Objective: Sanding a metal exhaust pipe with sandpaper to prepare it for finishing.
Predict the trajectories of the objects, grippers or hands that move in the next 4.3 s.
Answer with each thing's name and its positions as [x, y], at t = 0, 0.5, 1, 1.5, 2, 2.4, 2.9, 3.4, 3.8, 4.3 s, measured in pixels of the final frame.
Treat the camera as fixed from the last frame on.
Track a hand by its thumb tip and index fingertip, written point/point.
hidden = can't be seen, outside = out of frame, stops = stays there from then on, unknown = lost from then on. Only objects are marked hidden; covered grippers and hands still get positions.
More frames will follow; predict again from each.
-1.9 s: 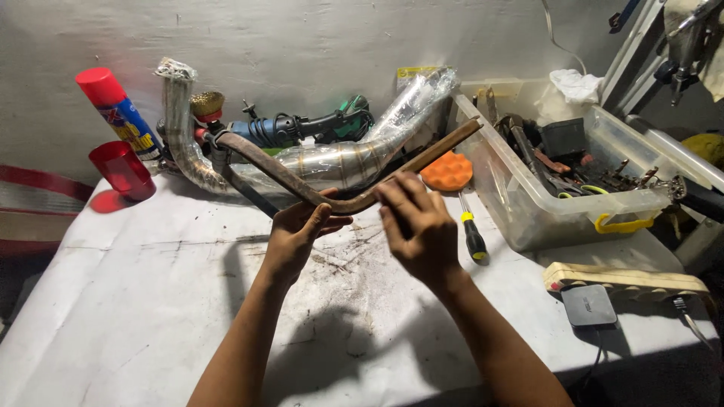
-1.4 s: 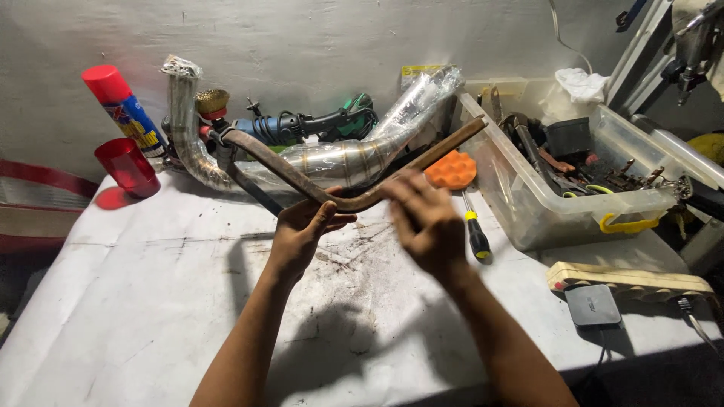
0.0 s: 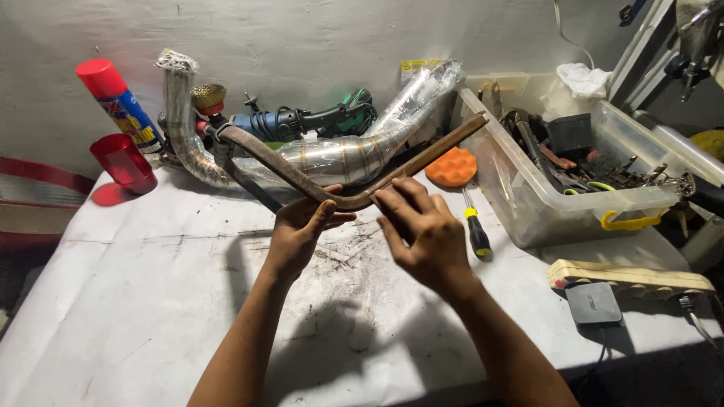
folded reddish-brown sandpaper: [396, 217] [428, 198] [400, 215] [428, 196] [401, 215] [413, 206] [438, 187] [426, 195] [445, 185] [419, 214]
left hand: [337, 199]/[342, 185] [338, 202]/[343, 185] [336, 200]/[342, 185] [338, 203]/[343, 187] [338, 202]/[344, 185] [335, 200]/[341, 184] [338, 201]/[343, 186] [336, 200]/[342, 185] [338, 202]/[343, 187] [351, 214]/[358, 203]
right hand: [380, 221]/[376, 193] [410, 194]/[409, 170] [385, 215]/[379, 190] [413, 192]/[408, 171] [385, 214]/[376, 191] [395, 204]/[386, 183] [424, 180]/[423, 158] [410, 192]/[404, 169] [427, 179]/[426, 157] [403, 214]/[394, 190]

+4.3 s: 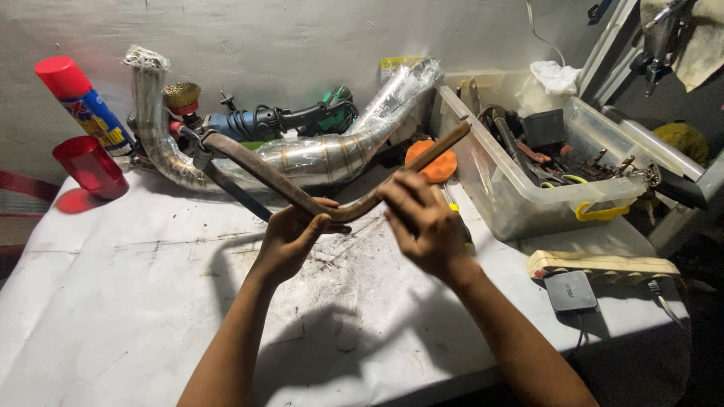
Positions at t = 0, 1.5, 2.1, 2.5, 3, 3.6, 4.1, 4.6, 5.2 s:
folded reddish-brown sandpaper: [403, 213] [424, 192] [433, 180] [423, 196] [433, 181] [396, 183] [443, 158] [432, 170] hidden
left hand: [335, 215]/[341, 203] [332, 211]/[348, 210] [335, 211]/[353, 211] [330, 208]/[349, 211] [331, 209]/[351, 211] [353, 211]/[350, 208] [355, 215]/[355, 207] [358, 214]/[359, 209] [360, 217]/[361, 211]
right hand: [387, 212]/[377, 189] [410, 189]/[410, 168] [421, 177]/[421, 158] [411, 192]/[402, 171] [421, 175]/[415, 156] [389, 195]/[388, 162] [434, 151]/[438, 127] [422, 162]/[431, 137] [442, 146]/[444, 125]

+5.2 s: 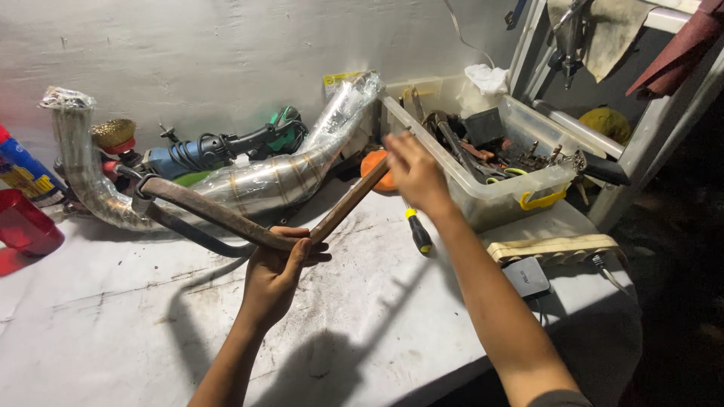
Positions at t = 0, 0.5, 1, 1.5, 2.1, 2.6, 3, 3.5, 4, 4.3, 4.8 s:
folded reddish-brown sandpaper: hidden hidden hidden [397, 164] [399, 168] [377, 198] [395, 184] [381, 197] hidden hidden hidden
right hand: [387, 157]/[386, 138] [387, 161]/[378, 156] [371, 175]/[358, 170] [388, 163]/[374, 152] [389, 167]/[376, 152] [366, 195]/[353, 179] [384, 178]/[367, 166] [370, 194]/[352, 179] [395, 158]/[388, 155] [390, 163]/[386, 162] [375, 184]/[364, 182]

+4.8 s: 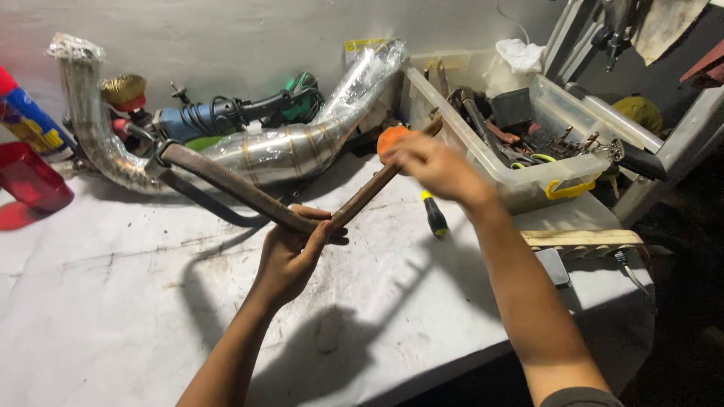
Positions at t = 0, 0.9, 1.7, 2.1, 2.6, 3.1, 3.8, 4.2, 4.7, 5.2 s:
folded reddish-brown sandpaper: hidden [394, 187] [426, 141] [424, 134] [390, 181] [404, 169] [410, 199] [412, 198] [397, 210] [411, 200]
left hand: [333, 223]/[336, 216] [339, 225]/[339, 218] [336, 221]/[338, 215] [332, 222]/[334, 216] [337, 221]/[338, 216] [329, 217]/[332, 212] [288, 207]/[311, 211] [279, 201]/[306, 206] [285, 201]/[313, 211] [276, 201]/[311, 214]
right hand: [395, 161]/[383, 158] [382, 184]/[370, 165] [415, 137]/[421, 110] [413, 132]/[422, 107] [367, 190]/[382, 144] [394, 179]/[393, 140] [396, 205]/[390, 172] [400, 204]/[399, 170] [387, 224]/[375, 192] [402, 205]/[396, 168]

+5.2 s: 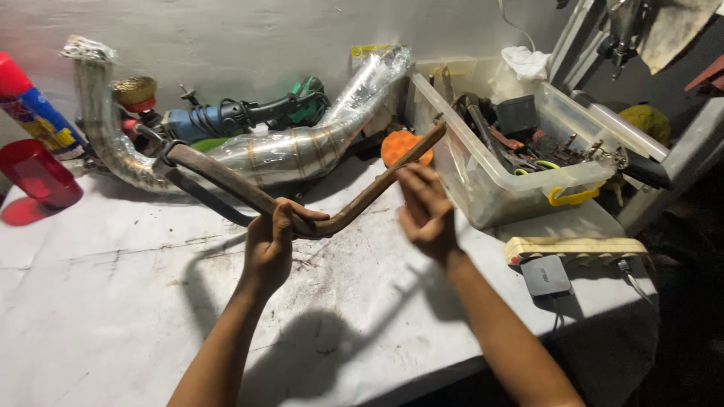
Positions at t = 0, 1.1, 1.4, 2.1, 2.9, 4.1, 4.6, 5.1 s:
folded reddish-brown sandpaper: [414, 203] [377, 227] [364, 235] [375, 225] [386, 209] [340, 235] [336, 231] [333, 226]
left hand: [280, 201]/[314, 215] [291, 202]/[319, 214] [290, 199]/[306, 209] [294, 202]/[312, 215] [294, 202]/[313, 214] [295, 201]/[315, 213] [296, 202]/[301, 196] [293, 204]/[284, 187]
right hand: [404, 208]/[399, 171] [369, 244]/[355, 212] [359, 249]/[341, 213] [366, 233]/[365, 195] [360, 232]/[362, 187] [303, 290]/[329, 189] [343, 192]/[367, 135] [304, 263]/[309, 182]

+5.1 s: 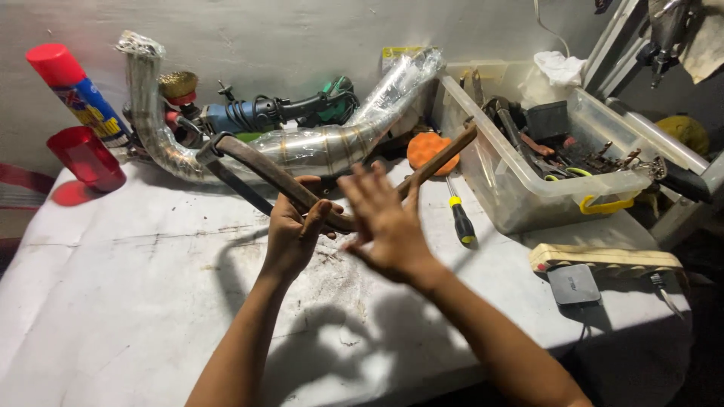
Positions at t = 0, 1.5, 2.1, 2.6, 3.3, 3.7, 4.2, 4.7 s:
folded reddish-brown sandpaper: [363, 223] [375, 220] [382, 214] hidden hidden [430, 167] [433, 163] [432, 177]
right hand: [334, 257]/[341, 179] [342, 251]/[345, 198] [364, 217]/[364, 200] [396, 181]/[381, 169] [390, 177]/[380, 156] [425, 168]/[417, 139] [423, 169]/[429, 148] [404, 210]/[423, 166]

